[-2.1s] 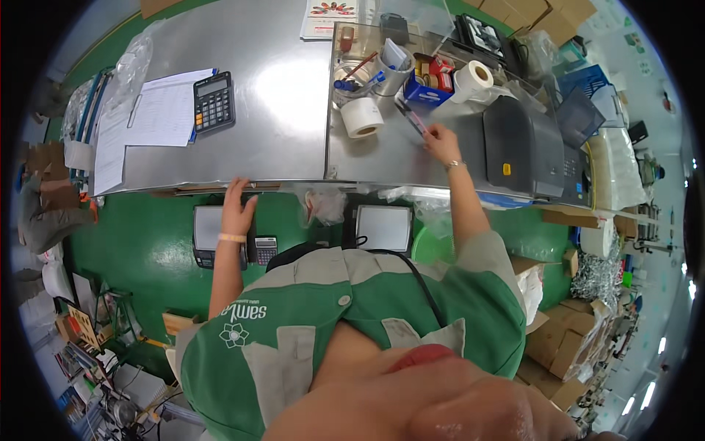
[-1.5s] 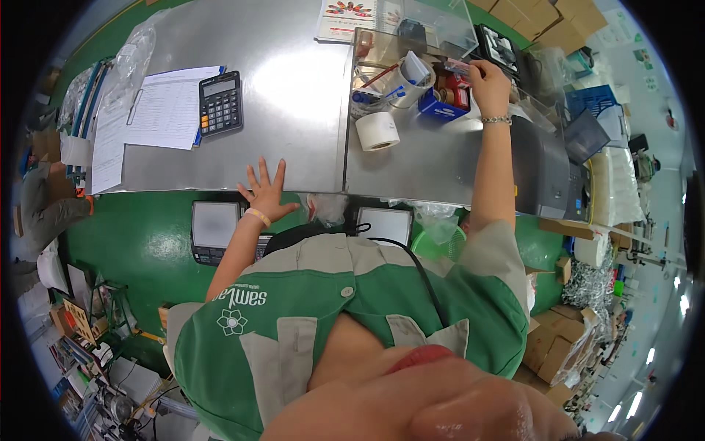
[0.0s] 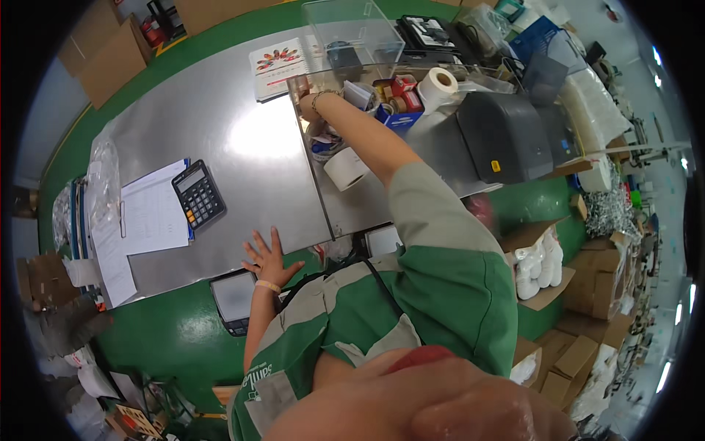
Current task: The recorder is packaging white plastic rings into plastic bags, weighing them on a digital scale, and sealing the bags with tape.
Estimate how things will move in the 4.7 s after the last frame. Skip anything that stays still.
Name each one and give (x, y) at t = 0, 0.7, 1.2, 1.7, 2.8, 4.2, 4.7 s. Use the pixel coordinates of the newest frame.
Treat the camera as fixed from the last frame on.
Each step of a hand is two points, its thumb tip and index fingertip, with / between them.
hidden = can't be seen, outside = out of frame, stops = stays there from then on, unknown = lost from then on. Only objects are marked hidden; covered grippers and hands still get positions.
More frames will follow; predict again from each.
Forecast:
black waist pouch: hidden hidden hidden hidden hidden (401, 355) (417, 354)
left hand: (302, 267)/(273, 229) (298, 272)/(266, 235) (300, 267)/(268, 234) (288, 260)/(264, 229) (439, 342)/(437, 326) (412, 421)/(411, 419) (430, 413)/(429, 412)
right hand: (306, 118)/(312, 115) (338, 104)/(341, 80) (364, 127)/(359, 113) (607, 371)/(584, 381) (603, 389)/(591, 394) (498, 326)/(500, 323) (501, 315)/(502, 311)

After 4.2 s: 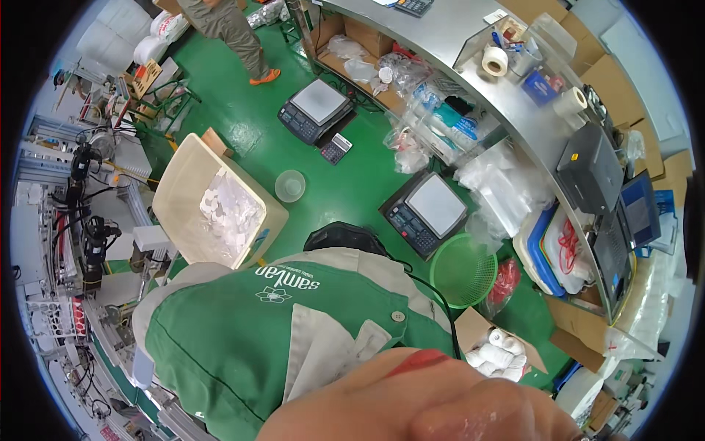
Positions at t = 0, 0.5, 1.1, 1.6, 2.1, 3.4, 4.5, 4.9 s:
black waist pouch: (344, 238) (353, 258) (379, 255) (380, 264) (357, 270) (397, 252) stops
left hand: (267, 275)/(268, 276) (284, 295)/(284, 296) (313, 263)/(312, 264) (328, 262)/(324, 258) (294, 253)/(289, 252) (352, 222)/(349, 221) (372, 262)/(382, 263) (350, 264)/(353, 263)
right hand: (419, 337)/(422, 340) (432, 335)/(434, 337) (410, 302)/(412, 302) (381, 305)/(392, 300) (352, 326)/(354, 323) (386, 299)/(386, 298) (393, 306)/(402, 305) (389, 320)/(395, 332)

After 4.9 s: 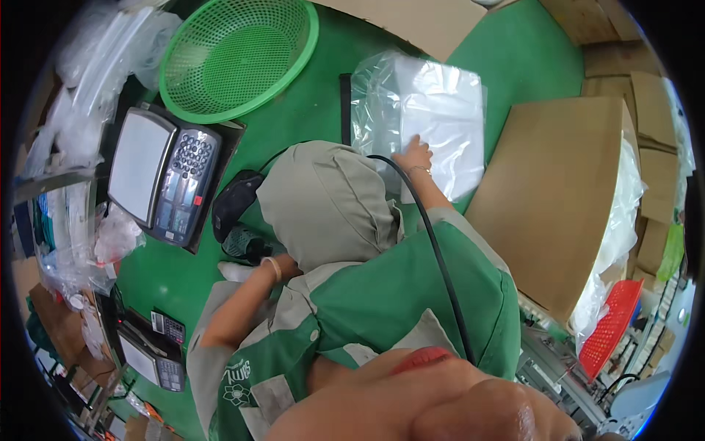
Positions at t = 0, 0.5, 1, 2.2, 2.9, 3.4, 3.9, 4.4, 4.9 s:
stack of clear plastic bags: (427, 127) (421, 115) (445, 109) stops
clear plastic sleeve of white rings: hidden hidden hidden outside (342, 72) (340, 57) (314, 20) (315, 26) outside
left hand: (303, 270)/(303, 260) (330, 288)/(336, 285) (344, 258)/(348, 251) (266, 170)/(264, 162) (274, 158)/(274, 151) (269, 164)/(268, 157) (221, 234)/(207, 217) (288, 336)/(280, 333) (301, 346)/(293, 341)
right hand: (397, 154)/(420, 136) (415, 142)/(415, 136) (337, 69)/(322, 40) outside (354, 125)/(349, 123) (361, 61)/(355, 59) outside unknown

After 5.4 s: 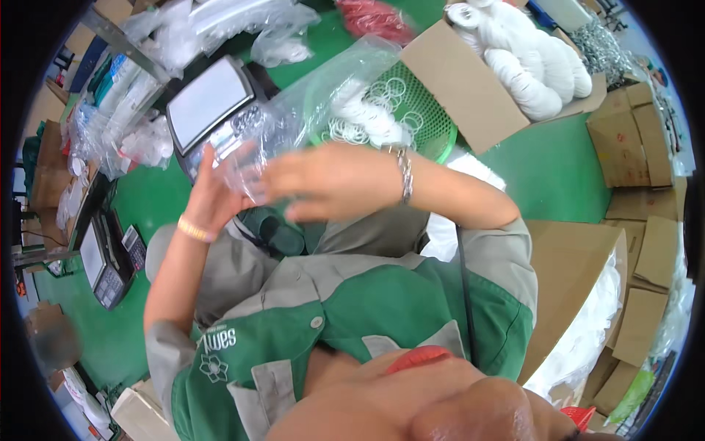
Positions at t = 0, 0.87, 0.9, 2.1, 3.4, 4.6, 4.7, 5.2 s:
clear plastic sleeve of white rings: (303, 110) (297, 119) (297, 118) (298, 121) (284, 130) (277, 130) (276, 129) (273, 121)
clear plastic sleeve of white rings: hidden (466, 14) (465, 14) (469, 30) (418, 60) (377, 111) (379, 113) (383, 112)
clear plastic sleeve of white rings: hidden outside outside (480, 5) (461, 43) (402, 103) stops
left hand: (221, 151)/(258, 147) (261, 180)/(269, 151) (261, 178)/(270, 151) (264, 164)/(269, 149) (250, 174)/(259, 151) (248, 169)/(256, 150) (247, 168)/(253, 150) (242, 156)/(246, 135)
right hand: (299, 206)/(279, 189) (444, 48)/(449, 41) (453, 40)/(459, 32) (473, 27)/(481, 16) (447, 123)/(447, 115) (397, 167)/(399, 149) (402, 164)/(402, 152) (418, 152)/(417, 147)

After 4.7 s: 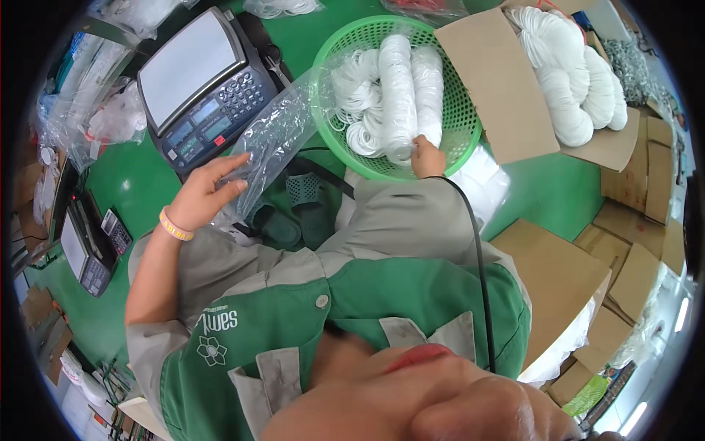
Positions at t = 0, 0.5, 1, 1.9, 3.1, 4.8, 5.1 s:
clear plastic sleeve of white rings: (275, 130) (272, 122) (261, 123) (244, 116) (252, 118) (235, 151) (232, 156)
clear plastic sleeve of white rings: (397, 96) (402, 97) (410, 90) (398, 98) (415, 93) (501, 41) (514, 47)
clear plastic sleeve of white rings: (427, 94) (428, 92) (427, 77) (427, 93) (441, 98) (452, 103) (483, 106)
left hand: (241, 186)/(247, 157) (234, 172)/(236, 140) (230, 168)/(233, 136) (213, 178)/(224, 121) (214, 180)/(231, 130) stops
right hand: (412, 154)/(414, 140) (432, 145)/(432, 139) (447, 140)/(445, 137) (421, 142)/(422, 137) (461, 116)/(462, 118) unknown

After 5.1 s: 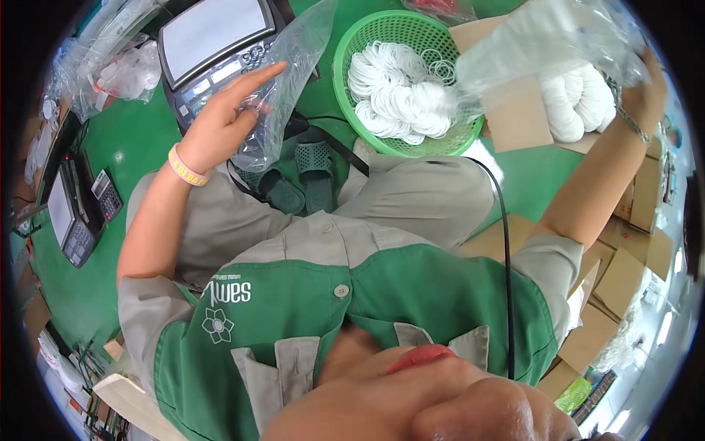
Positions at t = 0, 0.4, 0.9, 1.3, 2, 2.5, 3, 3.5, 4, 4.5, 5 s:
clear plastic sleeve of white rings: (283, 83) (278, 87) (272, 91) (302, 66) stops
clear plastic sleeve of white rings: (523, 46) (510, 45) (501, 43) (373, 145) (355, 115) (372, 99) (363, 104) (364, 103) (376, 108) (392, 122) (394, 107)
clear plastic sleeve of white rings: (496, 88) (505, 82) (514, 78) (445, 118) (456, 88) (444, 86) (418, 100) (415, 99) (432, 93) (451, 98) (462, 102)
left hand: (248, 112)/(283, 65) (245, 115)/(280, 68) (242, 119)/(275, 73) (317, 69)/(349, 110) (351, 125)/(361, 58) (396, 58)/(394, 50) (394, 32)/(391, 37) (394, 33)/(377, 43) (420, 48)/(389, 57) (424, 55)/(390, 42) (389, 17)/(389, 19)

